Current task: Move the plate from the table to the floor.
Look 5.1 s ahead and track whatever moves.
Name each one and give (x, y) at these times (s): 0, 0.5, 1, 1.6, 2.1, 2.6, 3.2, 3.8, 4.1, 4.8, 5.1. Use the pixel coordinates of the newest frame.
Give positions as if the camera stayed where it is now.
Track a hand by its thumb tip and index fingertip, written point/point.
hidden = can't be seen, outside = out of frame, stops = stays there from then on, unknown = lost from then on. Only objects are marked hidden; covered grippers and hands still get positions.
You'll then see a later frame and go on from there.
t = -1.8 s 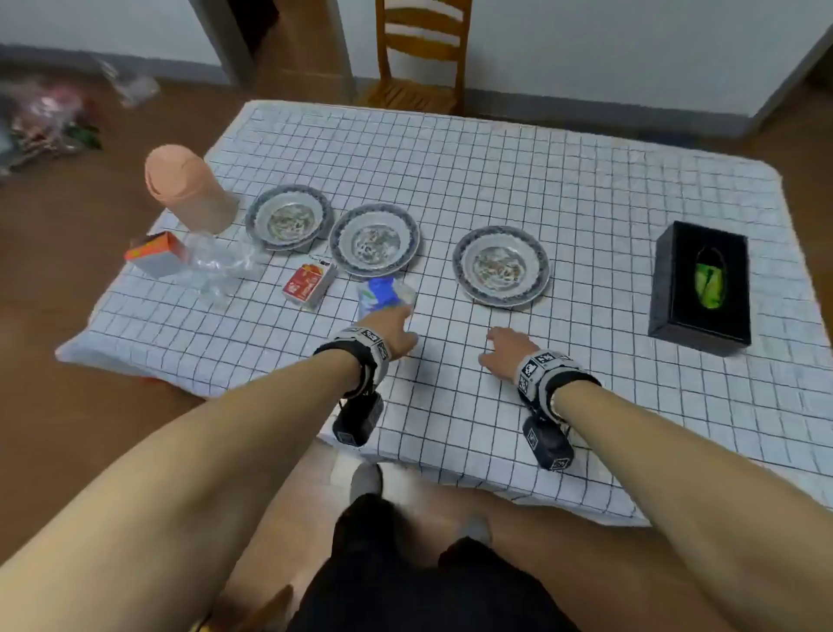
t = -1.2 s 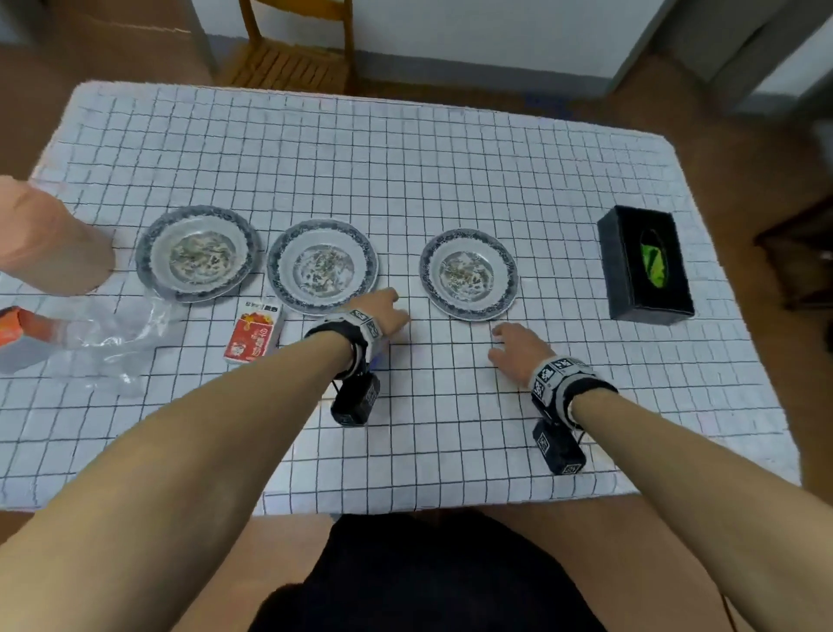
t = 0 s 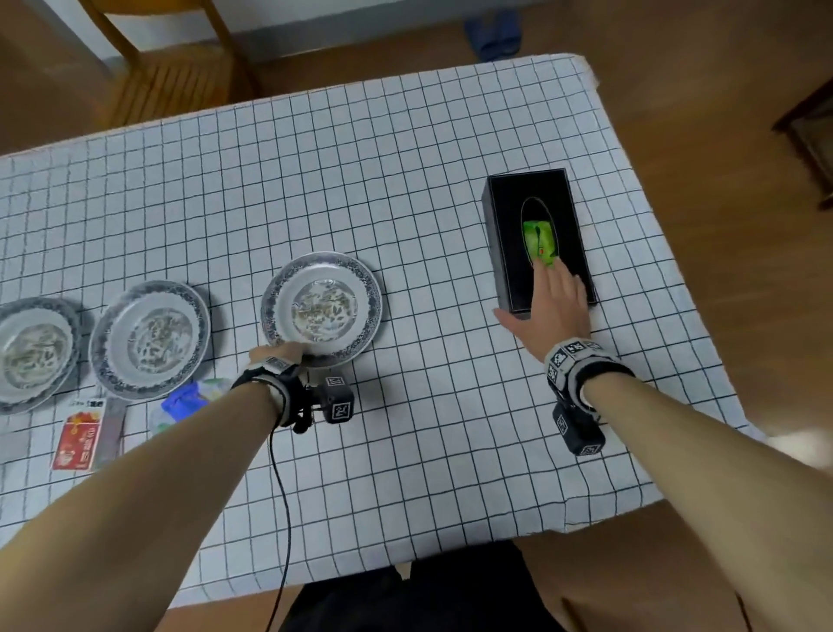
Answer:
blue-rimmed white plate: (323, 309) (336, 307) (301, 331) (14, 500) outside outside outside outside outside outside outside
black tissue box: (538, 240) (523, 247) (442, 286) (221, 338) outside outside outside outside outside outside outside
left hand: (313, 349)/(303, 360) (322, 349)/(322, 352) (292, 366)/(284, 371) (74, 512)/(75, 515) outside outside outside outside outside outside outside
right hand: (497, 308)/(540, 261) (493, 326)/(524, 272) (434, 380)/(446, 314) (219, 459)/(217, 376) (22, 578)/outside outside outside outside outside outside outside

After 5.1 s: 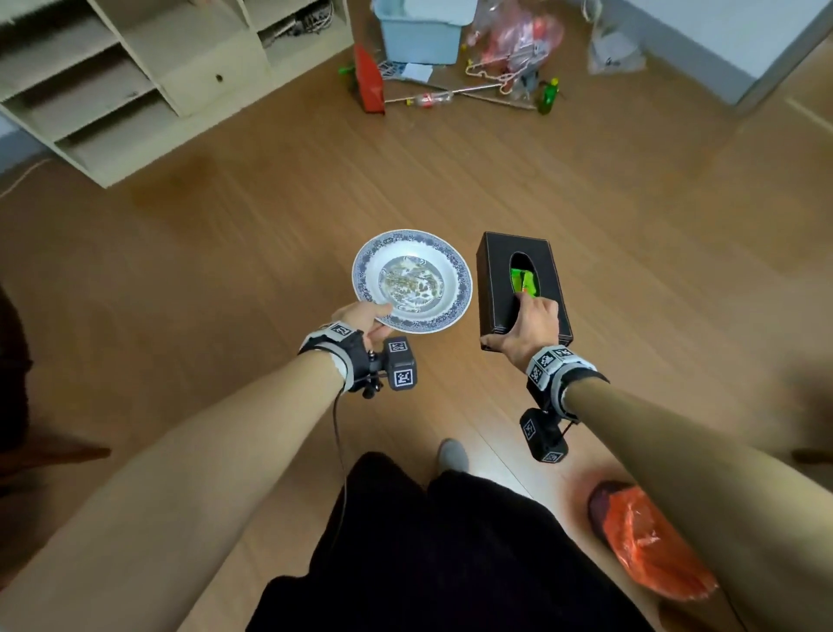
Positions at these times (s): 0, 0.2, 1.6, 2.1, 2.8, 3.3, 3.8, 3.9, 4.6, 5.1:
blue-rimmed white plate: (413, 281) (401, 227) (415, 257) (430, 256) (414, 257) stops
black tissue box: (523, 288) (513, 249) (464, 296) (478, 292) (467, 298) stops
left hand: (395, 313)/(386, 310) (382, 256)/(374, 251) (401, 263)/(400, 262) (417, 261)/(416, 258) (403, 264)/(401, 261) (403, 266)/(402, 265) (429, 250)/(433, 238) (446, 263)/(455, 256) (488, 361)/(502, 360) (514, 557)/(530, 557)
right hand: (479, 334)/(519, 300) (461, 285)/(504, 259) (422, 292)/(450, 293) (440, 292)/(466, 288) (430, 300)/(453, 295) (429, 298)/(447, 294) (456, 288)/(468, 289) (466, 288)/(480, 289) (485, 407)/(500, 420) (466, 601)/(485, 631)

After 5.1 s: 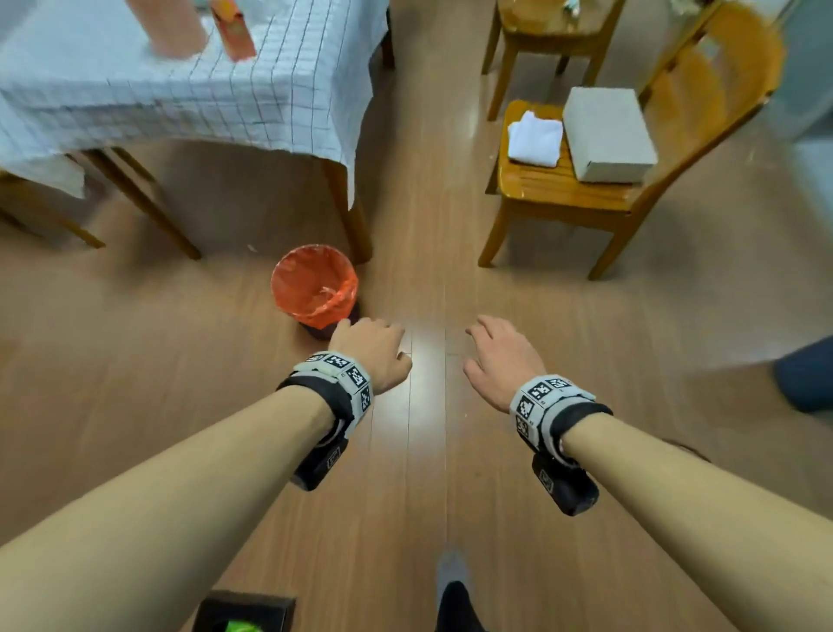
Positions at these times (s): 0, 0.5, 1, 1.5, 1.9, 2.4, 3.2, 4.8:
left hand: (402, 350)/(393, 340) (442, 126)/(430, 125) outside outside outside outside outside outside
right hand: (470, 354)/(471, 326) (499, 155)/(502, 147) outside outside outside outside outside outside

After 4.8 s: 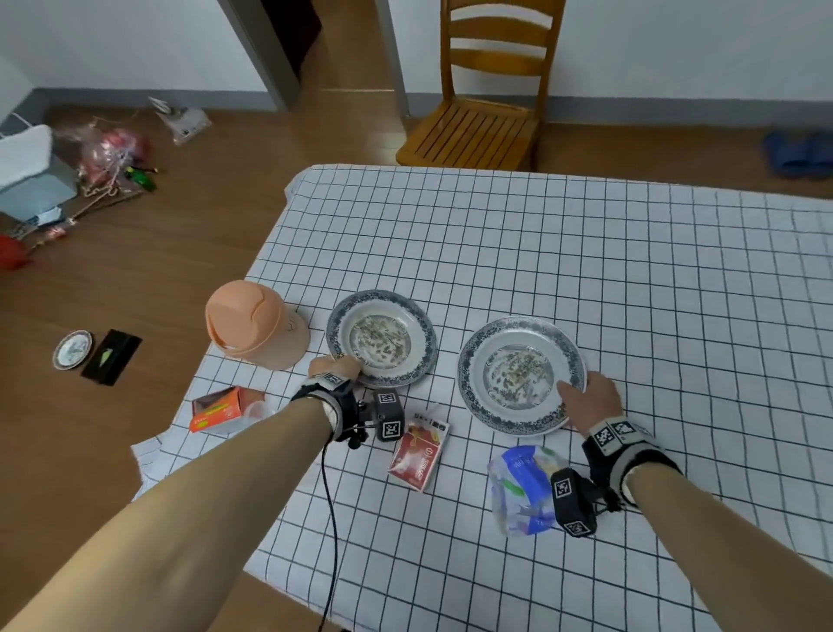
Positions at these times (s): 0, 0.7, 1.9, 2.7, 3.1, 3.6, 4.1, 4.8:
blue-rimmed white plate: (521, 375) (460, 357) outside outside outside outside outside outside
blue-rimmed white plate: (381, 339) (324, 305) outside outside outside outside outside outside
left hand: (359, 366)/(351, 364) (285, 348)/(287, 349) outside outside outside outside outside outside
right hand: (559, 383)/(564, 384) (510, 376)/(516, 376) outside/(7, 405) outside outside outside outside outside

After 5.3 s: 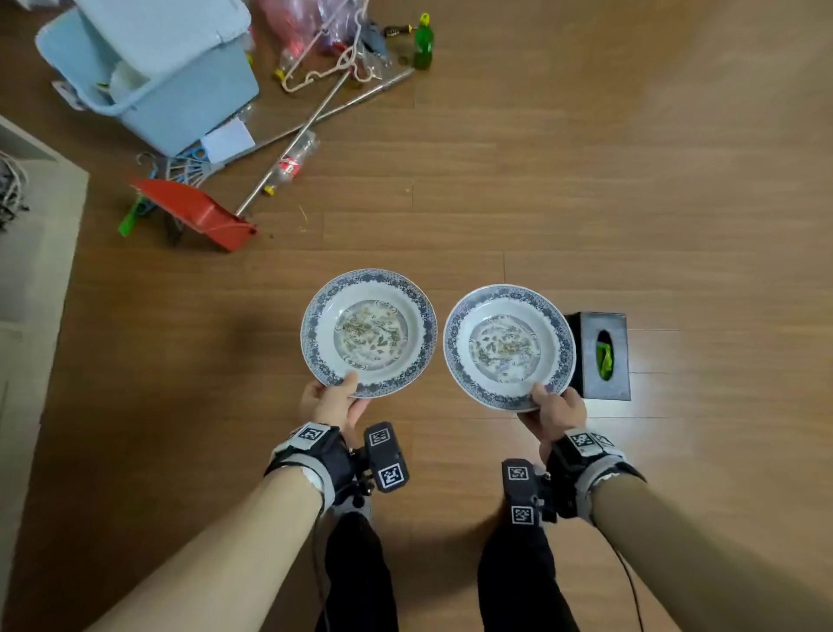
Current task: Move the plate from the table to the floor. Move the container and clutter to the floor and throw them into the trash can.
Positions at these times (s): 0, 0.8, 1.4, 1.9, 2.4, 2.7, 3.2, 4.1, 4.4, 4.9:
blue-rimmed white plate: (509, 347) (447, 355) (440, 362) stops
blue-rimmed white plate: (368, 332) (367, 346) (361, 362) stops
left hand: (359, 377)/(343, 379) (368, 373)/(362, 376) (363, 385)/(357, 386) (355, 386)/(362, 396) (488, 363)/(473, 373) (608, 400)/(586, 375) outside unknown
right hand: (531, 389)/(536, 381) (461, 378)/(465, 371) (453, 384)/(459, 381) (471, 410)/(470, 398) (535, 437)/(535, 427) (679, 470)/(673, 454) outside unknown

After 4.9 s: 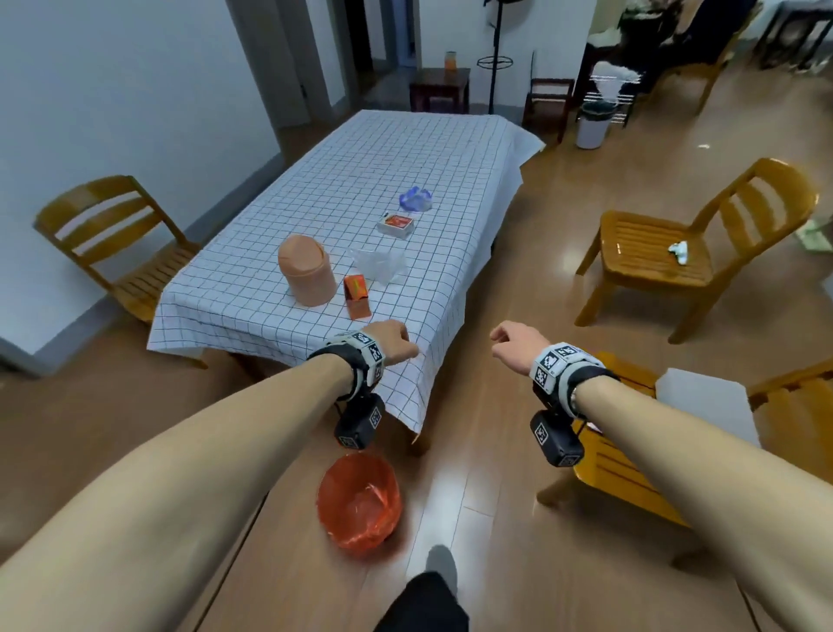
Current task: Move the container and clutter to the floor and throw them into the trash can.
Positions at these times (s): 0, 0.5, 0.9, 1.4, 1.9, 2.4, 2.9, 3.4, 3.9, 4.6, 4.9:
small peach lidded bin: (306, 268) (306, 268) (306, 268) (306, 268) (303, 271) (287, 321) (246, 515) outside outside outside outside
left hand: (415, 351)/(403, 347) (400, 257)/(391, 257) (321, 231)/(315, 236) (315, 257)/(279, 278) (314, 264)/(288, 271) (298, 327)/(275, 332) (272, 519)/(240, 549) outside outside outside outside
right hand: (497, 348)/(491, 338) (484, 261)/(480, 258) (417, 243)/(416, 240) (342, 240)/(330, 238) (320, 252)/(303, 254) (310, 299)/(289, 302) (269, 465)/(246, 490) outside outside outside outside

